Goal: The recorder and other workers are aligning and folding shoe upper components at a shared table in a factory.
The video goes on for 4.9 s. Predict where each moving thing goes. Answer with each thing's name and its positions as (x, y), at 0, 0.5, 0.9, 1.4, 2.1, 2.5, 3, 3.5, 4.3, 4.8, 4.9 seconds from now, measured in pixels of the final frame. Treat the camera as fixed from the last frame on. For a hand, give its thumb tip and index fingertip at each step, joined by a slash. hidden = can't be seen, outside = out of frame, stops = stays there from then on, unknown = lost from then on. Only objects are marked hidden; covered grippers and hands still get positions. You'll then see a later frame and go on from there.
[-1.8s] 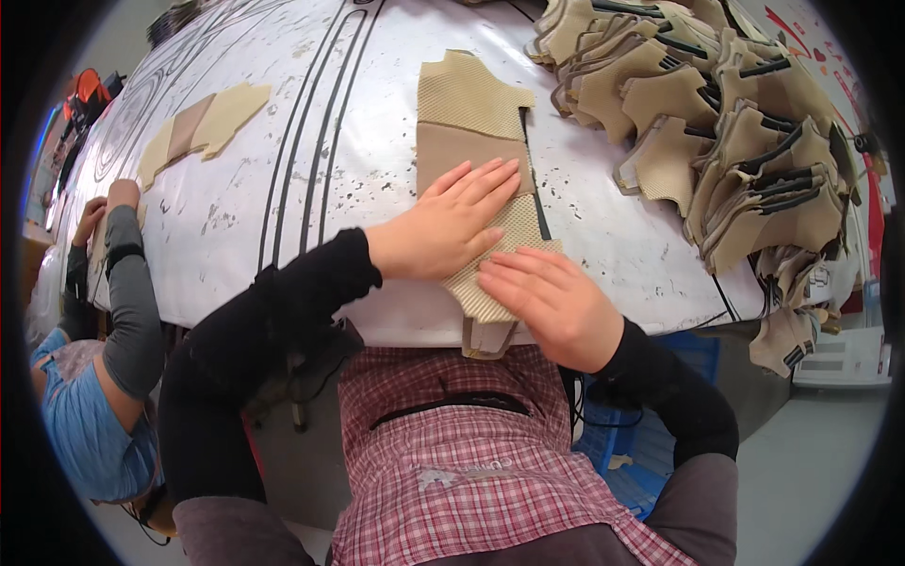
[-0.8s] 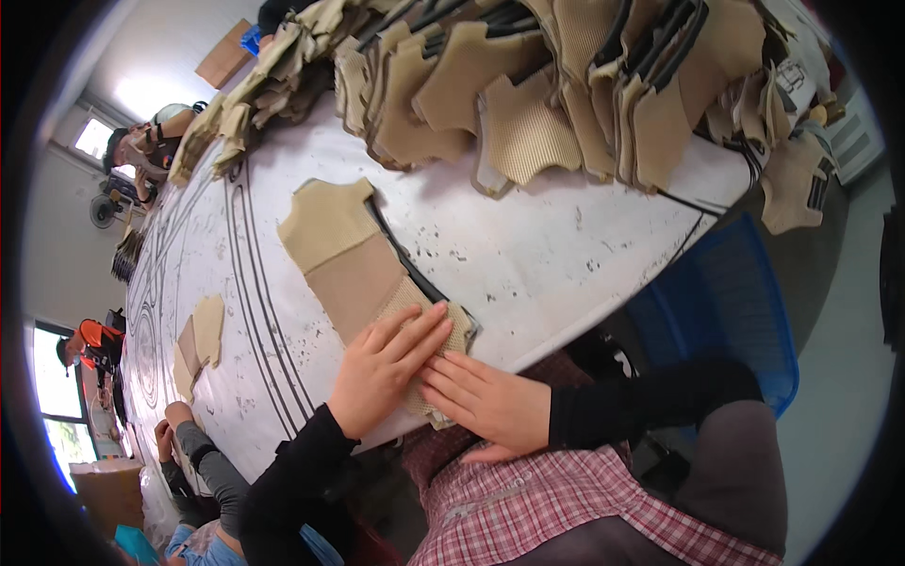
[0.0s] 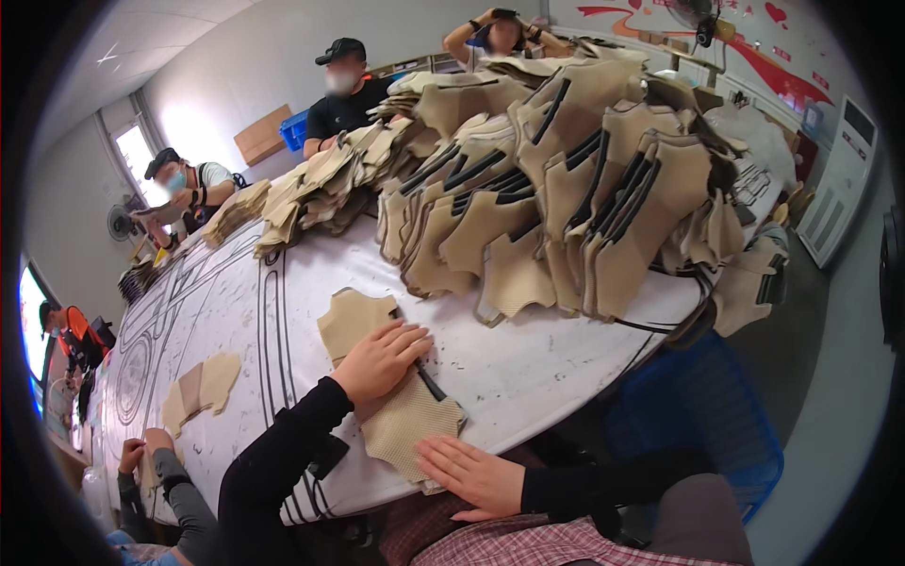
beige shoe upper with black-edged lining: (385, 379) (353, 395) (381, 327) (531, 205) (569, 107) (569, 107) (569, 107) (569, 107) (569, 107) hidden hidden
left hand: (412, 366)/(426, 338) (338, 386)/(326, 362) (324, 308)/(337, 305) (355, 364)/(367, 355) (366, 369)/(377, 360) (347, 372)/(343, 348) (358, 383)/(342, 351) unknown
right hand: (452, 519)/(421, 459) (473, 459)/(449, 426) (459, 408)/(438, 367) (561, 286)/(563, 242) (540, 269)/(549, 223) (390, 361)/(381, 340) (412, 356)/(399, 355) unknown

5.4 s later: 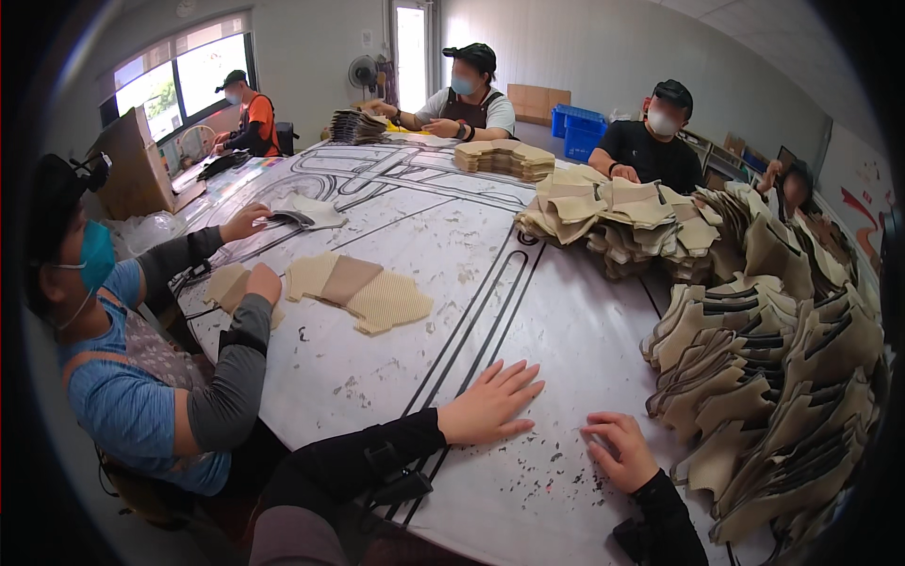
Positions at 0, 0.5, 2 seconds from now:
beige mesh shoe upper with brown center: (349, 282) (352, 279) (555, 451)

